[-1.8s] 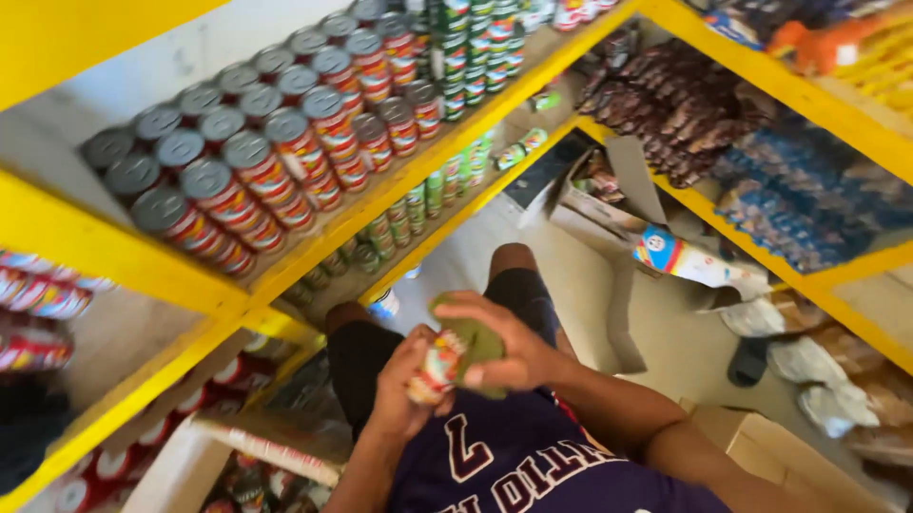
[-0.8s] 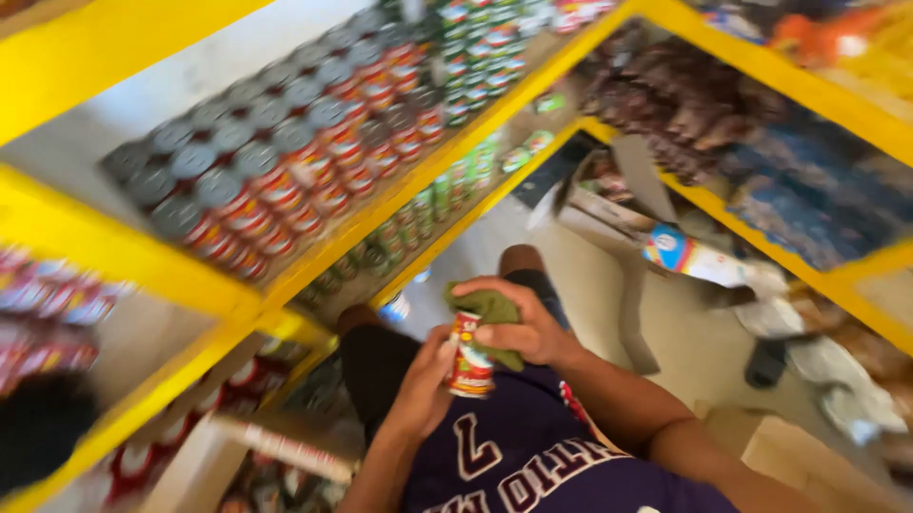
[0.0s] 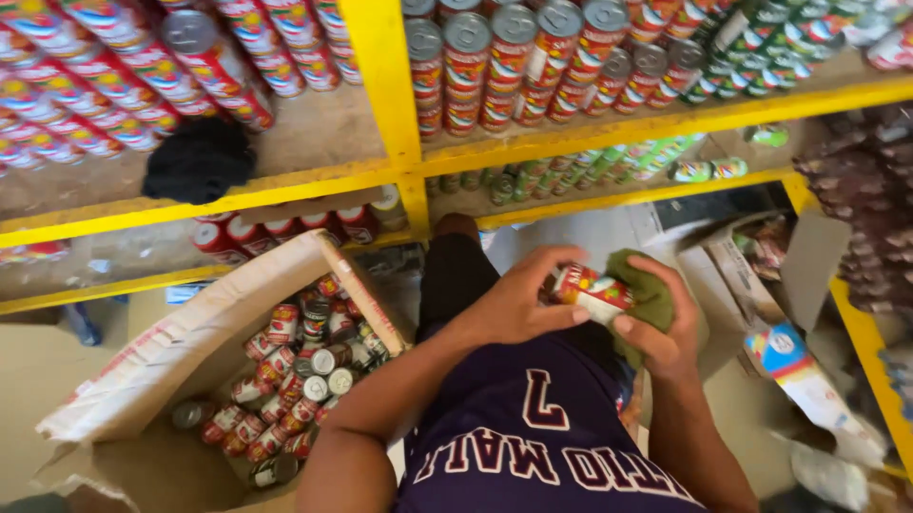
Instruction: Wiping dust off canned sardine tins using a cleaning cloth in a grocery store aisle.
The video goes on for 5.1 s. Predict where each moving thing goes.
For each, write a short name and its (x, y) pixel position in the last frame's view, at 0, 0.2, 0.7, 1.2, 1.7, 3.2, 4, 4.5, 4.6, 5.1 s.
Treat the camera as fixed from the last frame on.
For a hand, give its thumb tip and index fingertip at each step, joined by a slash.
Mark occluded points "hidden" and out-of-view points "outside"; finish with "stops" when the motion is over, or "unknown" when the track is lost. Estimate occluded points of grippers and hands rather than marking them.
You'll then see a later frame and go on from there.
red sardine can: (593, 292) (590, 297) (607, 315) (588, 310) (548, 328) (586, 316) (563, 327) (579, 318) (572, 296) (575, 281)
olive green cleaning cloth: (645, 296) (629, 293) (661, 307) (644, 300) (617, 323) (644, 313) (639, 335) (643, 296) (650, 265) (633, 288)
left hand: (574, 309)/(568, 243) (573, 289)/(575, 273) (595, 325)/(588, 279) (575, 340)/(571, 299) (520, 286)/(549, 310) (568, 345)/(576, 302) (536, 289)/(558, 314) (551, 301)/(577, 313) (560, 309)/(577, 295) (566, 321)/(562, 256)
right hand: (622, 326)/(635, 261) (612, 320)/(631, 256) (657, 321)/(650, 257) (631, 307)/(643, 258) (592, 349)/(604, 291) (620, 314)/(622, 267) (607, 352)/(621, 295) (608, 307)/(608, 263) (633, 267)/(645, 228) (625, 288)/(631, 243)

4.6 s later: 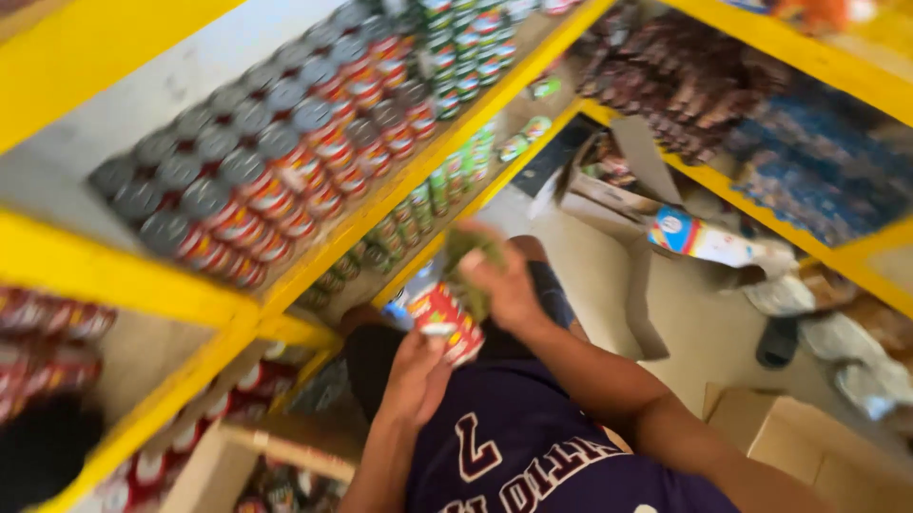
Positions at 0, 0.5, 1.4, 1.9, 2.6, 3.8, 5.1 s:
red sardine can: (447, 323) (431, 315) (463, 353) (443, 309) (445, 339) (425, 319) (442, 345)
olive green cleaning cloth: (472, 265) (474, 290) (495, 333) (484, 304) (464, 326) (457, 328) (468, 334)
left hand: (441, 343)/(452, 318) (446, 352)/(409, 303) (442, 336)/(453, 340) (431, 316)/(452, 303) (426, 327)/(453, 323) (426, 331)/(439, 315) (423, 334)/(445, 328)
right hand: (458, 277)/(451, 240) (467, 296)/(451, 257) (478, 343)/(469, 303) (465, 319)/(480, 264) (451, 344)/(451, 286) (440, 363)/(450, 299) (452, 362)/(446, 306)

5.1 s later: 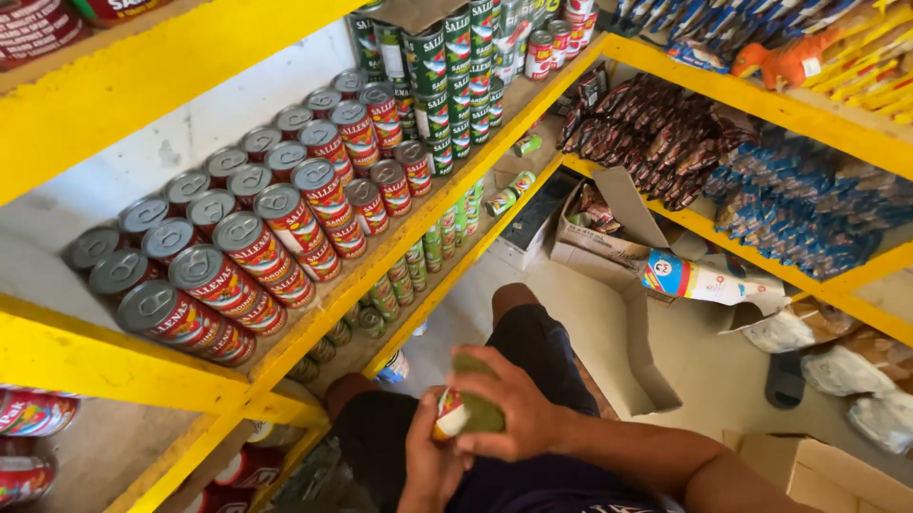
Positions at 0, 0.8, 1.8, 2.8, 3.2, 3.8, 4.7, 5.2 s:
red sardine can: (451, 413) (449, 400) (448, 402) (463, 402) (472, 393) (483, 397) (454, 398) (471, 401)
olive green cleaning cloth: (481, 399) (492, 397) (490, 398) (495, 388) (510, 378) (515, 376) (500, 382) (508, 378)
left hand: (428, 402)/(450, 393) (444, 406)/(443, 388) (443, 404)/(443, 389) (428, 392)/(472, 395) (483, 414)/(459, 385) (495, 425)/(469, 390) (454, 413)/(461, 387) (462, 413)/(455, 381)
right hand: (466, 432)/(454, 369) (478, 407)/(463, 365) (475, 404)/(463, 365) (481, 414)/(470, 376) (493, 386)/(482, 353) (501, 387)/(484, 357) (499, 397)/(495, 339) (495, 403)/(475, 359)

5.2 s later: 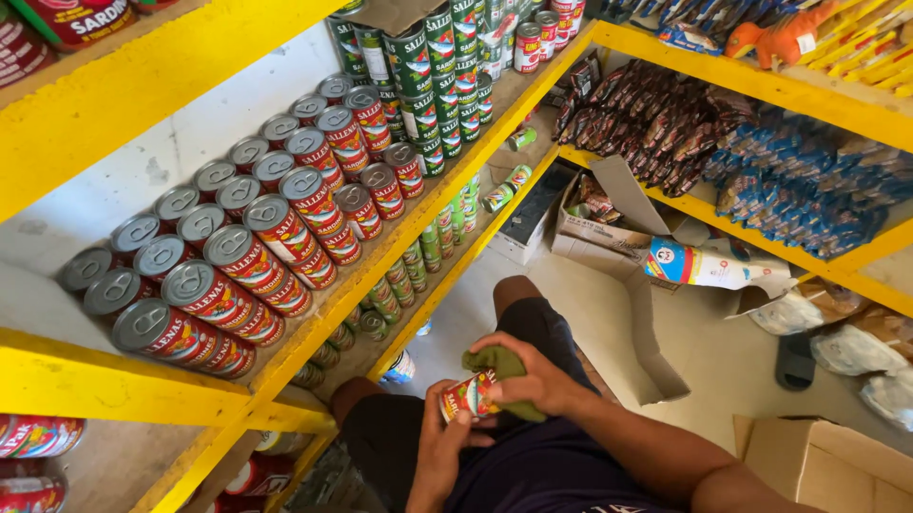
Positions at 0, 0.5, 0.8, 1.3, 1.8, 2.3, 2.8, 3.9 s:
red sardine can: (471, 398) (469, 406) (481, 397) (488, 407) (434, 389) (446, 406) (463, 416) (461, 402)
olive green cleaning cloth: (506, 373) (495, 386) (512, 371) (511, 371) (470, 404) (454, 373) (469, 379) (489, 379)
left hand: (463, 410)/(455, 379) (436, 399)/(468, 393) (495, 424)/(459, 392) (461, 403)/(496, 395) (440, 403)/(441, 365) (447, 409)/(444, 375) (444, 416)/(452, 374) (431, 402)/(471, 396)
right hand: (495, 399)/(473, 356) (484, 433)/(469, 364) (502, 380)/(475, 349) (508, 403)/(473, 357) (464, 437)/(461, 361) (445, 383)/(433, 324) (461, 383)/(432, 337) (476, 406)/(448, 360)

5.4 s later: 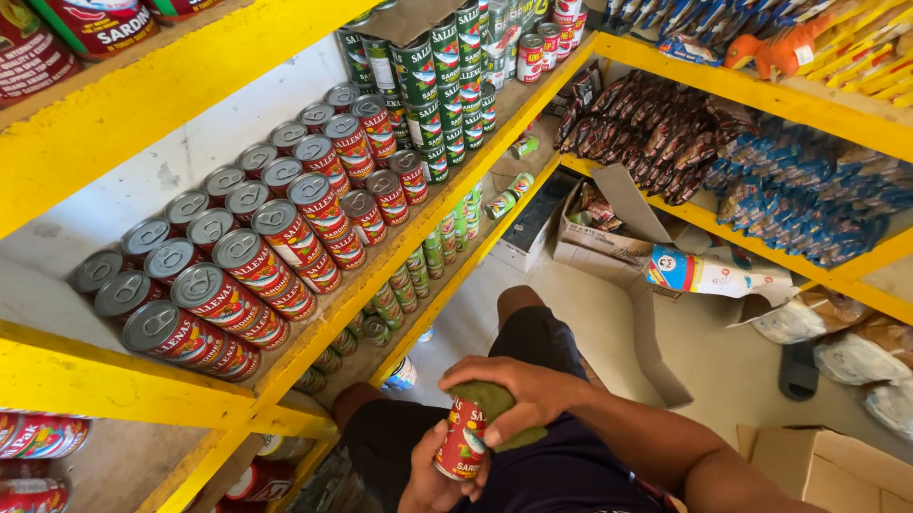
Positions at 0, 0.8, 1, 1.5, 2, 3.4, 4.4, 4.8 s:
red sardine can: (464, 437) (428, 390) (448, 396) (455, 419) (464, 409) (485, 413) (465, 406) (461, 407)
olive green cleaning cloth: (495, 406) (463, 404) (489, 392) (479, 406) (488, 394) (495, 366) (504, 389) (500, 391)
left hand: (441, 421)/(482, 435) (432, 408)/(462, 387) (433, 404)/(457, 380) (429, 401)/(465, 393) (436, 405)/(460, 398) (465, 422)/(481, 392) (458, 415)/(459, 392) (442, 408)/(466, 401)
right hand: (491, 440)/(446, 390) (447, 446)/(440, 385) (469, 417)/(454, 367) (476, 462)/(450, 385) (471, 427)/(458, 369) (483, 384)/(458, 338) (489, 419)/(466, 370) (479, 436)/(464, 373)

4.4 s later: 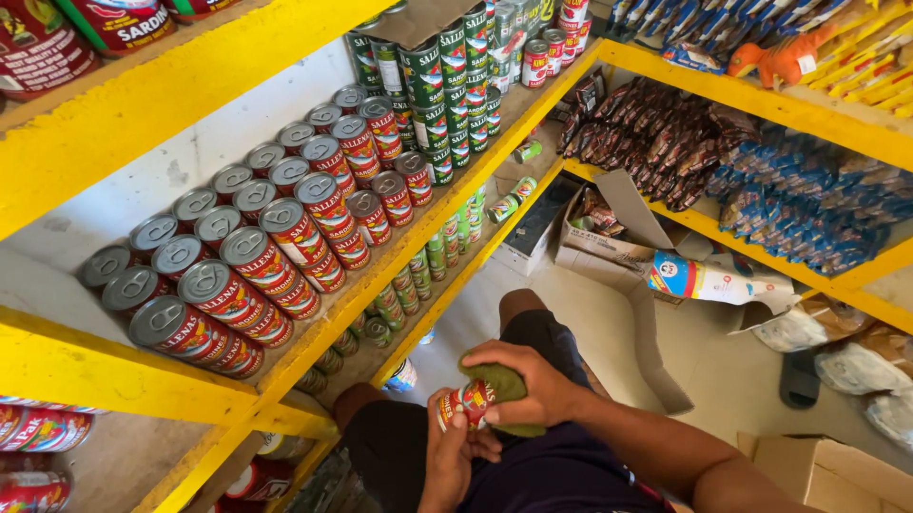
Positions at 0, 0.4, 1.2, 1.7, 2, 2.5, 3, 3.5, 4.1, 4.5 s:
red sardine can: (465, 406) (462, 407) (472, 405) (477, 410) (484, 408) (467, 418) (447, 411) (455, 403) (463, 423) (462, 419)
olive green cleaning cloth: (505, 389) (500, 391) (505, 385) (516, 388) (517, 386) (492, 384) (477, 398) (490, 411) (492, 415) (500, 390)
left hand: (459, 415)/(460, 392) (442, 408)/(466, 401) (440, 402)/(482, 406) (435, 406)/(463, 389) (466, 414)/(484, 394) (444, 403)/(480, 394) (430, 405)/(463, 386) (442, 406)/(462, 388) (442, 402)/(478, 412) (468, 430)/(451, 404)
right hand: (489, 418)/(467, 369) (480, 436)/(465, 373) (490, 425)/(473, 374) (500, 413)/(477, 373) (502, 411)/(477, 370) (475, 409)/(457, 362) (472, 419)/(460, 367) (480, 450)/(474, 389) (493, 449)/(469, 393) (488, 414)/(465, 370)

